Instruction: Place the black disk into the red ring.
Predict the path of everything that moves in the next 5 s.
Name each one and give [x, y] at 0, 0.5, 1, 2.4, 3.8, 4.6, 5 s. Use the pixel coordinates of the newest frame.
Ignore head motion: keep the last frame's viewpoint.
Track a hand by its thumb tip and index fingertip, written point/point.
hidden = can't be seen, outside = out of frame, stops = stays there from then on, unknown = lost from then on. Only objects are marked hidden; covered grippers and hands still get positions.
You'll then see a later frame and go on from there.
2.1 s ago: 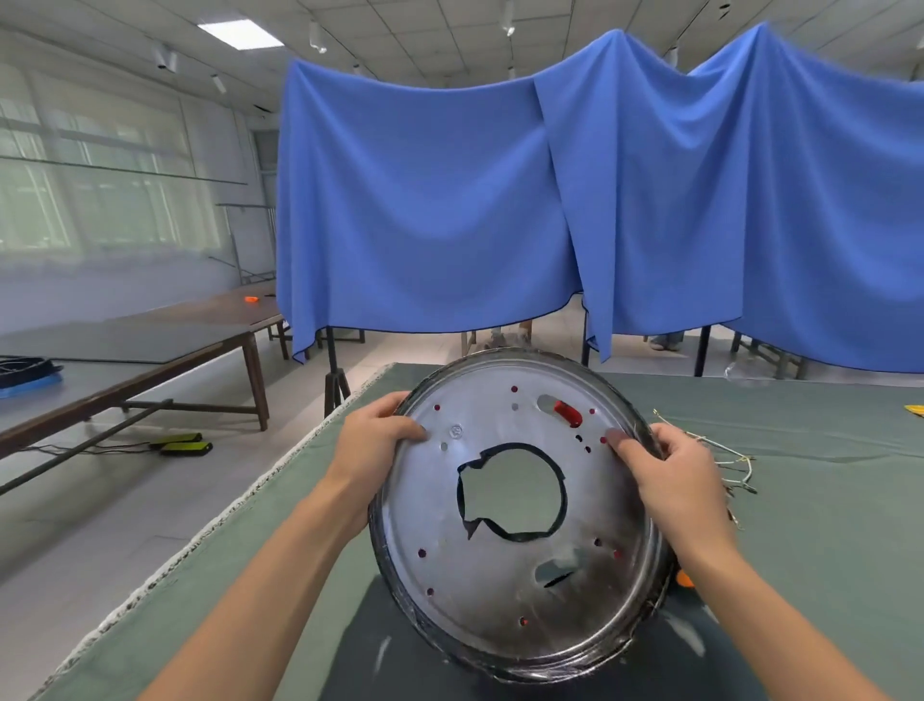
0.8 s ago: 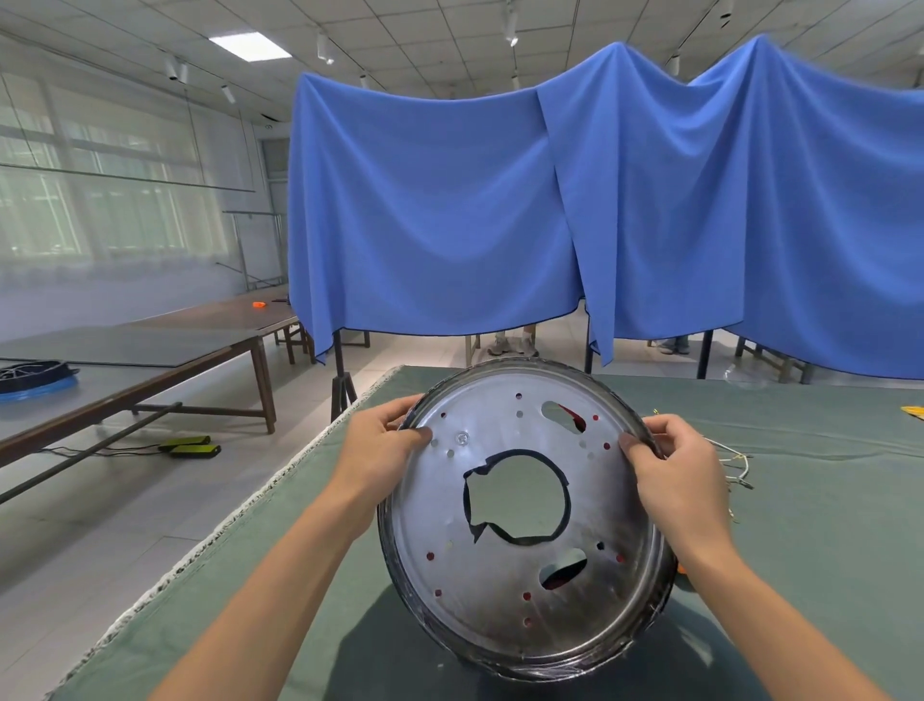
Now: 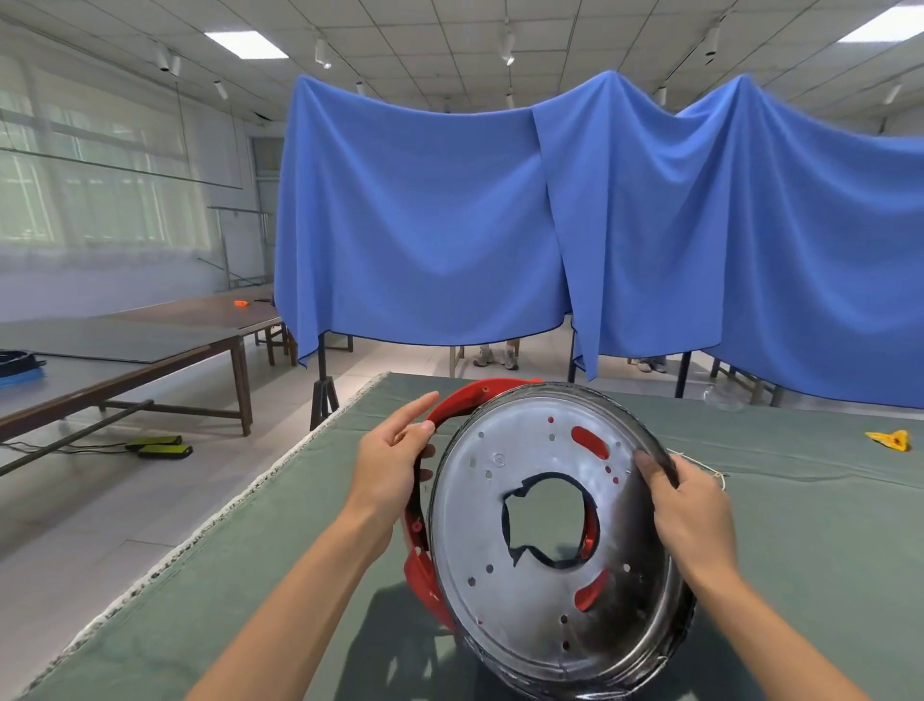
black metal disk with holes: [560, 539] [534, 509] [506, 516] [480, 496] [465, 499] [472, 502] [472, 503]
red plastic ring: [508, 506] [501, 487] [486, 500] [477, 493] [465, 495] [472, 499] [472, 498]
left hand: [428, 422]/[444, 394] [391, 446]/[421, 390] [383, 423]/[399, 396] [391, 425]/[409, 416] [366, 413]/[371, 426] [377, 401]/[374, 437] [376, 400]/[369, 433]
right hand: [642, 449]/[639, 482] [628, 427]/[623, 459] [599, 429]/[602, 467] [563, 397]/[567, 443] [550, 399]/[547, 432] [546, 385]/[551, 426] [546, 384]/[548, 427]

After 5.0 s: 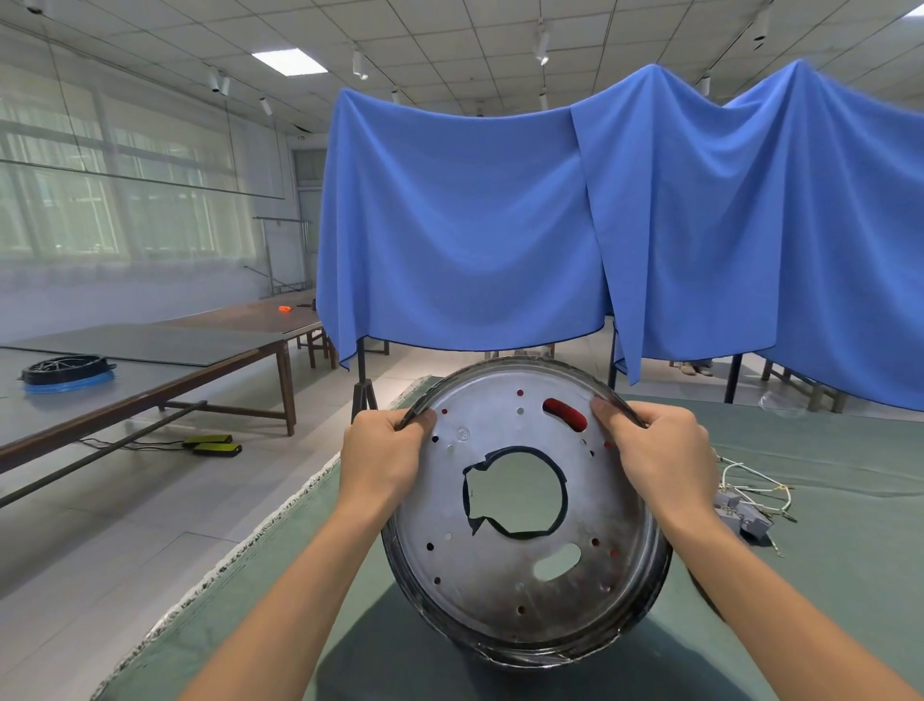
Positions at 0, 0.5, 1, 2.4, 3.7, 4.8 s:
black metal disk with holes: [525, 510] [522, 521] [524, 515] [567, 538] [563, 525] [538, 523]
red plastic ring: [525, 506] [522, 515] [524, 512] [529, 506] [550, 506] [537, 512]
left hand: [428, 405]/[421, 438] [418, 425]/[425, 441] [422, 413]/[413, 448] [464, 403]/[472, 408] [466, 403]/[491, 402] [444, 422]/[442, 436]
right hand: [601, 391]/[602, 434] [591, 393]/[594, 426] [592, 388]/[605, 431] [627, 410]/[635, 450] [622, 388]/[635, 432] [595, 384]/[611, 431]

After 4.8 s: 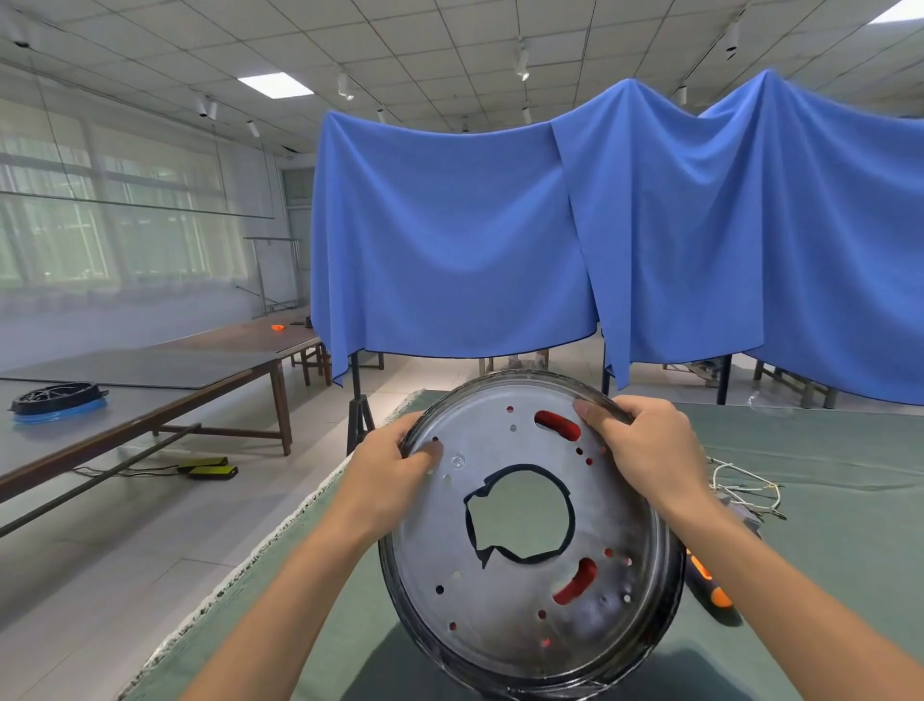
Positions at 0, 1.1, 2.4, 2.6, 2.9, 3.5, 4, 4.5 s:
black metal disk with holes: [530, 532] [517, 529] [517, 511] [526, 507] [533, 503] [532, 505] [539, 519] [565, 559]
red plastic ring: [528, 520] [517, 524] [513, 514] [520, 516] [526, 516] [526, 513] [528, 518] [500, 514]
left hand: [434, 436]/[433, 450] [433, 456]/[437, 428] [417, 435]/[414, 453] [421, 441]/[431, 441] [424, 431]/[428, 444] [429, 449]/[440, 427] [428, 439]/[430, 420] [420, 436]/[425, 425]
right hand: [580, 392]/[598, 438] [565, 397]/[589, 436] [558, 379]/[585, 394] [569, 374]/[593, 392] [576, 372]/[600, 390] [581, 373]/[601, 391] [585, 385]/[609, 405] [573, 427]/[611, 449]

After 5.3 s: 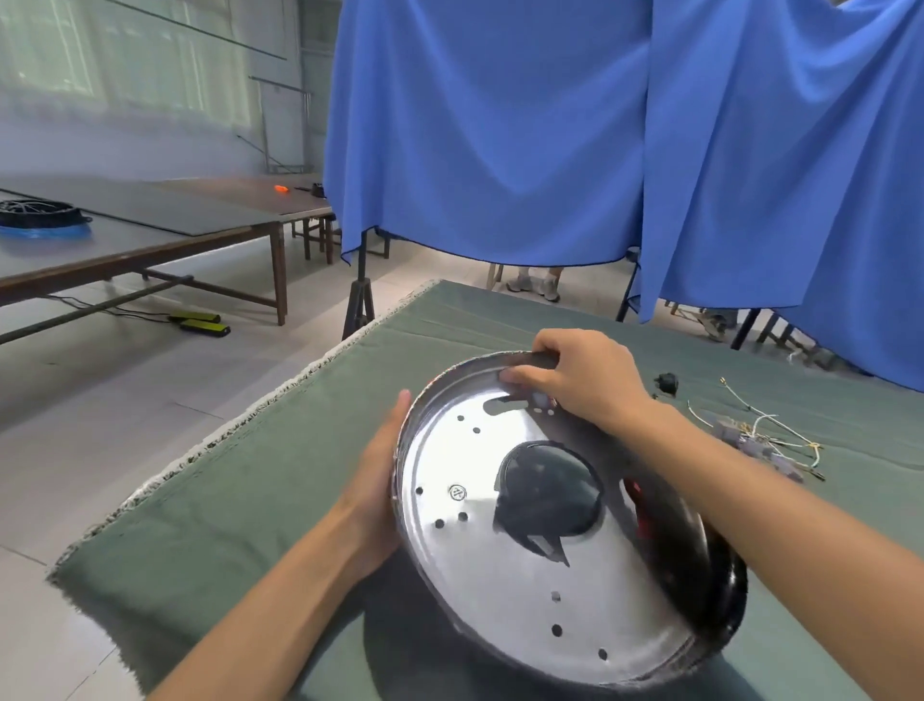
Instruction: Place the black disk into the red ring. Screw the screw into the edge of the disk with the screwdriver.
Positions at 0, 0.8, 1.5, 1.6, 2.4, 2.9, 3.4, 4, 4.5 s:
left hand: [415, 398]/[483, 423] [509, 386]/[500, 389] [503, 389]/[477, 395] [512, 391]/[486, 398] [498, 389]/[499, 399] stops
right hand: [501, 365]/[541, 370] [525, 366]/[522, 385] [585, 398]/[589, 399] [559, 390]/[569, 391] [539, 376]/[540, 379] stops

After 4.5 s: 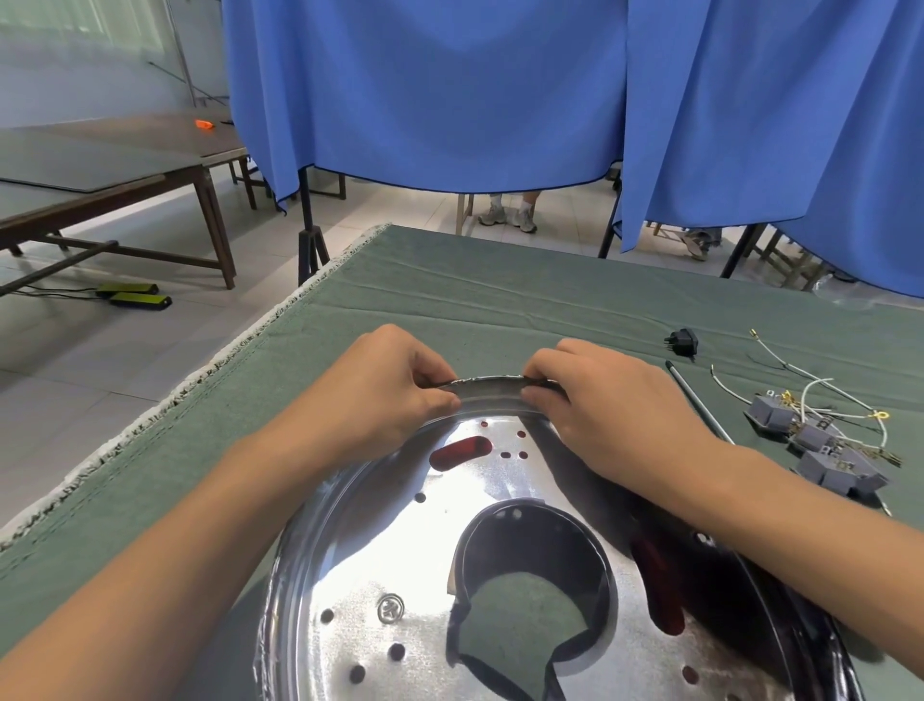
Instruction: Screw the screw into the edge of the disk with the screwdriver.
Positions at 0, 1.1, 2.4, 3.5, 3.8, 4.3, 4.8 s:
black metal disk with holes: [543, 593] [541, 589] [541, 596] [531, 591] [538, 593] [645, 544] [683, 555]
red plastic ring: [543, 600] [541, 597] [538, 608] [521, 610] [531, 612] [631, 548] [671, 559]
left hand: [458, 395]/[464, 412] [458, 392]/[459, 406] [443, 438]/[439, 434] [387, 465]/[350, 484] [374, 477]/[357, 479] [448, 355]/[423, 369] [480, 360]/[448, 363]
right hand: [519, 371]/[518, 374] [517, 368]/[514, 365] [475, 423]/[495, 373] [400, 565]/[409, 470] [398, 560]/[426, 463] [482, 458]/[535, 323] [520, 459]/[580, 340]

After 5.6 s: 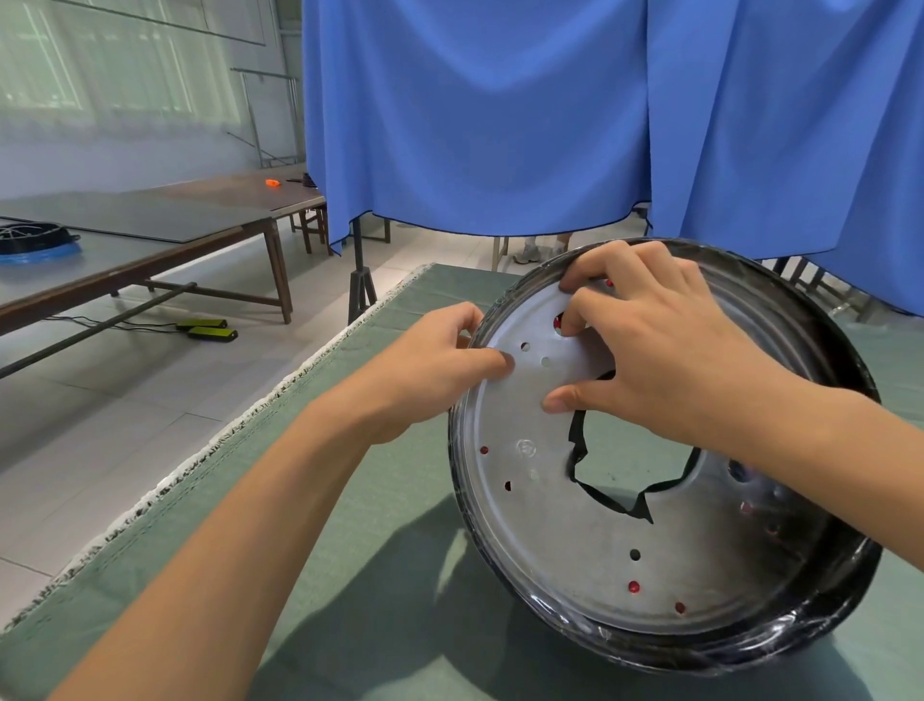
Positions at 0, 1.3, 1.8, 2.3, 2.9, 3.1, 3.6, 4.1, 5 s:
black metal disk with holes: [658, 455] [633, 548] [629, 539] [628, 539] [628, 540] [631, 541] [633, 550] [627, 543] [627, 543]
red plastic ring: [650, 461] [624, 560] [622, 550] [622, 549] [622, 551] [624, 555] [625, 565] [627, 554] [627, 554]
screwdriver with orange and dark handle: [734, 447] [734, 447] [734, 447] [734, 447] [734, 447] [734, 447] [734, 447] [734, 447] [671, 344]
small screw: hidden hidden hidden hidden [454, 395] [455, 400] [424, 310] [449, 290] [514, 239]
left hand: [512, 355]/[493, 348] [500, 427]/[487, 421] [510, 441]/[497, 440] [511, 389]/[484, 437] [444, 395]/[456, 384] [457, 389]/[455, 392] [426, 310]/[430, 319] [624, 301]/[625, 311] [508, 290]/[527, 288]
right hand: [538, 407]/[563, 330] [509, 467]/[546, 433] [521, 473]/[553, 441] [525, 481]/[546, 444] [525, 479]/[543, 437] [524, 480]/[543, 436] [526, 472]/[547, 434] [733, 413]/[742, 420] [696, 353]/[672, 334]

